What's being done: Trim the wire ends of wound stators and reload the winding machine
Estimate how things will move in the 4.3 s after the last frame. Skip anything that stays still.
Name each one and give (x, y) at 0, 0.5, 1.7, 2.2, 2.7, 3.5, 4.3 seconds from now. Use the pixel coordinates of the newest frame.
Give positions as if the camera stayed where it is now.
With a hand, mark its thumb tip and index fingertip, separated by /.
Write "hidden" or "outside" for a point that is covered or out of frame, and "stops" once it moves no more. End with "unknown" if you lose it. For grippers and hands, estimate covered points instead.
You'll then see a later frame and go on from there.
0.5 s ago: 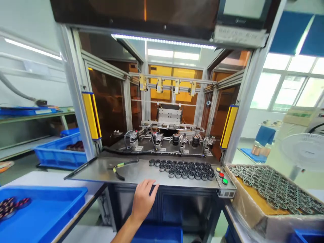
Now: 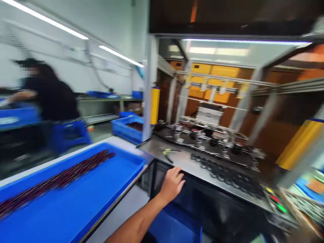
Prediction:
green and black wire cutters: (169, 153) (169, 153) (169, 153) (166, 155) (170, 127) (168, 124) (181, 117)
left hand: (184, 180)/(184, 177) (154, 189)/(154, 184) (119, 167)/(115, 162) (125, 159)/(120, 158) (172, 152)/(172, 154) (172, 153)/(173, 155) (172, 157)/(170, 155)

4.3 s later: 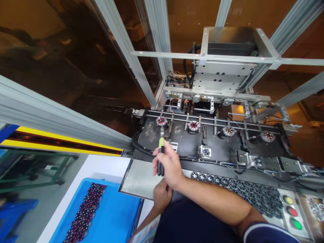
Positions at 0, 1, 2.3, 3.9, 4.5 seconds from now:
green and black wire cutters: (161, 148) (185, 147) (264, 169) hidden (181, 178)
left hand: (171, 181)/(168, 176) (173, 182)/(172, 180) (175, 182)/(171, 178) (179, 188)/(181, 194) (171, 195)/(170, 190)
right hand: (156, 154)/(155, 149) (183, 148)/(183, 148) (269, 178)/(254, 159) unknown

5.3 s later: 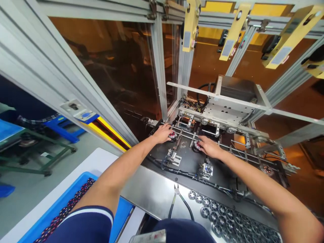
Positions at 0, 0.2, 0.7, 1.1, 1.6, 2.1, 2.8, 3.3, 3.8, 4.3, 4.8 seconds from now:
red wire-wound stator: (172, 135) (173, 136) (171, 134) (167, 133) (155, 189) stops
red wire-wound stator: (199, 145) (198, 145) (198, 144) (188, 172) (163, 191) stops
copper wire-wound stator: (231, 157) (231, 157) (231, 157) (231, 157) (231, 157) (231, 157) (231, 156) (232, 154) (213, 165) (145, 202) (150, 199)
copper wire-wound stator: (267, 169) (267, 169) (267, 169) (267, 169) (267, 169) (267, 169) (263, 169) (262, 168) (265, 168) (215, 190) (160, 205)
left hand: (172, 138)/(173, 133) (172, 139)/(174, 134) (172, 137)/(174, 133) (167, 141)/(168, 141) (157, 194)/(157, 192) (225, 159)/(227, 153) (230, 160)/(231, 155) (233, 157)/(234, 155) (219, 174)/(220, 172) (147, 209)/(149, 209) (148, 208)/(146, 203)
right hand: (198, 149)/(196, 144) (197, 150)/(195, 144) (197, 148)/(195, 143) (188, 178)/(184, 175) (168, 197)/(164, 194) (271, 175)/(269, 171) (261, 172)/(260, 166) (261, 171)/(260, 165) (261, 168)/(260, 164) (222, 196)/(216, 193) (184, 207)/(182, 200)

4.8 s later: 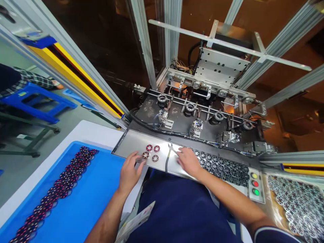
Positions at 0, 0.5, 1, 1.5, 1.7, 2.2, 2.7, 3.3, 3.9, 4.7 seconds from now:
unwound black stator core: (184, 149) (183, 150) (173, 158) (173, 162) (170, 163) (161, 95) (161, 99) stops
left hand: (144, 160)/(142, 157) (164, 161)/(162, 157) (169, 156)/(172, 149) (173, 167)/(175, 158) (172, 167)/(174, 158) (144, 153)/(135, 145) (145, 152)/(138, 144) (146, 152)/(139, 144) (146, 152)/(139, 144) (173, 162)/(172, 154)
right hand: (177, 158)/(174, 154) (182, 154)/(182, 153) (174, 160)/(171, 155) (179, 164)/(175, 170) (174, 167)/(175, 176) (158, 97)/(158, 96) (158, 100)/(158, 97) (157, 102)/(158, 99) (170, 104)/(162, 101) (196, 165)/(194, 163)

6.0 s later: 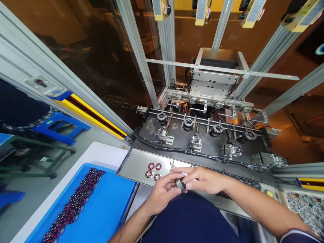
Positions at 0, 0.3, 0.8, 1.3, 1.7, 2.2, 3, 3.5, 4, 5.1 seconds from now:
unwound black stator core: (181, 184) (186, 130) (188, 122) stops
unwound black stator core: (193, 168) (193, 168) (193, 168) (193, 168) (193, 168) (192, 169) (192, 180) (199, 191) (218, 128) (217, 128)
unwound black stator core: hidden (209, 188) (209, 188) (209, 188) (209, 188) (209, 188) hidden hidden (202, 187) (193, 178)
left hand: (182, 190)/(185, 178) (177, 172)/(176, 161) (176, 173)/(176, 168) (177, 174)/(177, 170) (178, 173)/(179, 169) (192, 176)/(194, 173) (191, 185)/(187, 176) (195, 196)/(200, 186) (202, 196)/(209, 192) (191, 183)/(192, 176)
right hand: (185, 192)/(186, 201) (187, 134)/(186, 139) (186, 125)/(185, 122) (185, 125)/(185, 122) (185, 126)/(185, 123) (192, 126)/(188, 124) (195, 186)/(190, 176) (204, 196)/(204, 206) (220, 127)/(219, 131) (214, 131)/(212, 128)

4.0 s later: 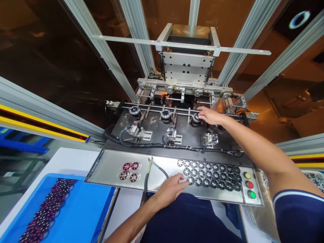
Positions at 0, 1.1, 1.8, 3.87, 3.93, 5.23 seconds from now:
unwound black stator core: (182, 181) (166, 175) (151, 193) (227, 122) (228, 122) hidden
left hand: (182, 190)/(189, 184) (165, 181)/(166, 173) (153, 199)/(152, 182) unknown
right hand: (199, 116)/(198, 120) (194, 121)/(193, 118) (157, 198)/(140, 192) (224, 121)/(224, 118) (225, 121)/(225, 118) (223, 124)/(211, 115)

